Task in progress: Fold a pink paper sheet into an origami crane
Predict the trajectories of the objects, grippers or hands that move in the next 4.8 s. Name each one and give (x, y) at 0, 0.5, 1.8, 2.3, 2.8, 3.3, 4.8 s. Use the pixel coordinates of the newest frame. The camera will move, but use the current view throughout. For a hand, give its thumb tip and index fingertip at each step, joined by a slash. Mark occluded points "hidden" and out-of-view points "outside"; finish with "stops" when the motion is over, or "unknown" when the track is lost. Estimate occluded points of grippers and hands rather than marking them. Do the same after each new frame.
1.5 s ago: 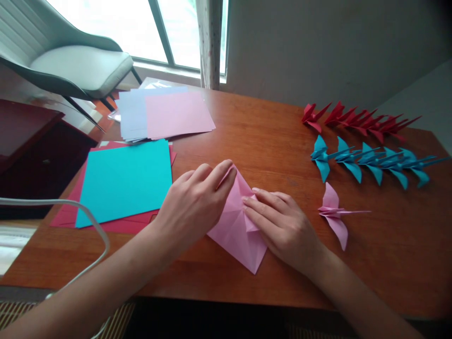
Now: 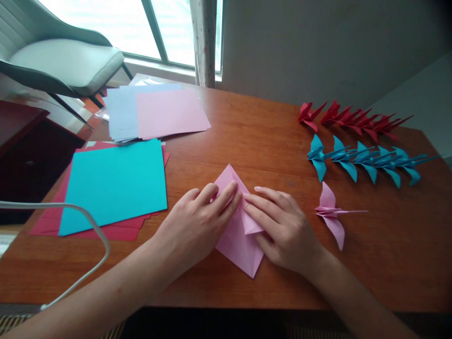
right hand: (253, 228)/(243, 206) (238, 175)/(238, 174) (244, 184)/(251, 186) (230, 160)/(240, 165) (240, 177)/(252, 177) (243, 182)/(251, 180) (244, 190)/(254, 183)

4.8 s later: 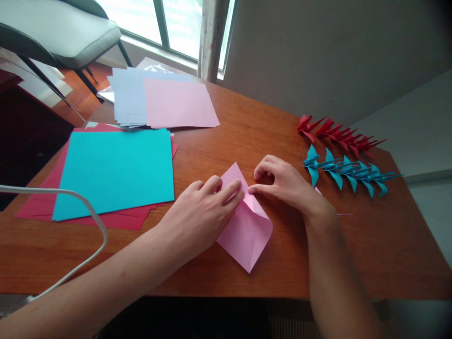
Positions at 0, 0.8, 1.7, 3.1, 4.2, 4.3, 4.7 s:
creased pink origami paper sheet: (241, 218) (241, 214) (242, 212) (233, 208) (239, 208) stops
left hand: (226, 208)/(242, 192) (230, 207)/(242, 188) (229, 204)/(238, 187) (225, 189)/(228, 175) (239, 225)/(243, 188) (240, 228)/(242, 189) (241, 229)/(243, 190)
right hand: (248, 188)/(257, 182) (243, 151)/(247, 161) (254, 185)/(258, 182) (240, 189)/(242, 172) (244, 191)/(239, 169) stops

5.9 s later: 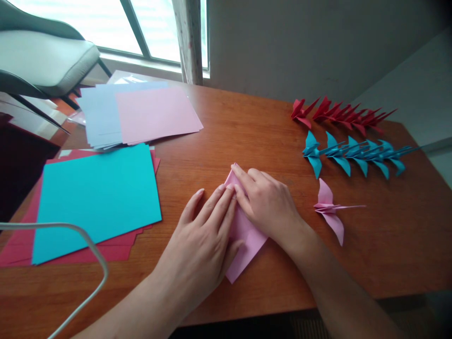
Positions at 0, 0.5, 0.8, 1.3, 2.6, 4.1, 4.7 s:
right hand: (237, 186)/(233, 165) (237, 186)/(233, 165) (238, 186)/(233, 166) (237, 186)/(233, 165) (237, 185)/(233, 165) (232, 167)/(233, 153) (230, 168)/(232, 152)

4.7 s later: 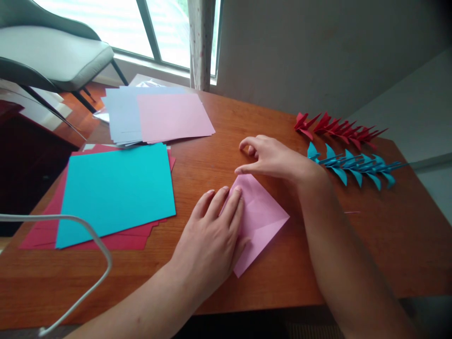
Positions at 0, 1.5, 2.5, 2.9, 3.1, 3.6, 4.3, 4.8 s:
creased pink origami paper sheet: (246, 218) (245, 218) (246, 218) (247, 216) (246, 216) (247, 216) (247, 215) (237, 228)
left hand: (249, 232)/(245, 196) (233, 225)/(242, 208) (233, 230)/(243, 206) (233, 230)/(242, 205) (234, 231)/(242, 205) (234, 231)/(243, 206) (232, 232)/(242, 207) (218, 204)/(230, 188)
right hand: (239, 170)/(242, 156) (251, 171)/(249, 166) (234, 184)/(238, 163) (230, 187)/(234, 161) (231, 187)/(234, 161) (230, 190)/(232, 160) (235, 175)/(237, 163) (257, 162)/(249, 163)

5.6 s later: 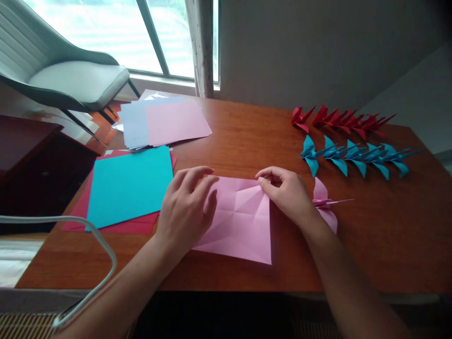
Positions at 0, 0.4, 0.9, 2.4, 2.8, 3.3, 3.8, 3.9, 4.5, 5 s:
creased pink origami paper sheet: (234, 213) (237, 211) (236, 216) (230, 224) stops
left hand: (213, 191)/(219, 181) (220, 201)/(227, 188) (223, 201)/(223, 176) (219, 195)/(222, 173) (219, 194)/(222, 172) (218, 194)/(221, 172) (222, 212)/(229, 186) stops
right hand: (259, 180)/(256, 180) (259, 191)/(263, 190) (265, 201)/(268, 201) (245, 224)/(233, 214) stops

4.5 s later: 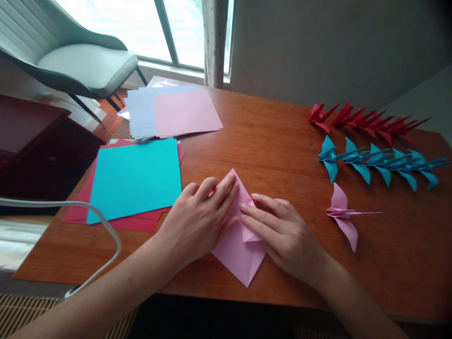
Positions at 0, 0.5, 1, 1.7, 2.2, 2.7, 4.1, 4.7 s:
left hand: (232, 212)/(238, 184) (234, 213)/(238, 185) (233, 218)/(241, 197) (235, 221)/(243, 199) (235, 220)/(243, 199) (233, 220)/(244, 199) (230, 224)/(243, 203) (231, 226)/(243, 209)
right hand: (257, 229)/(241, 217) (256, 229)/(240, 219) (257, 228)/(242, 218) (247, 188)/(244, 182) (234, 164)/(240, 168) (234, 173)/(239, 171) (240, 177)/(239, 175) (254, 231)/(240, 225)

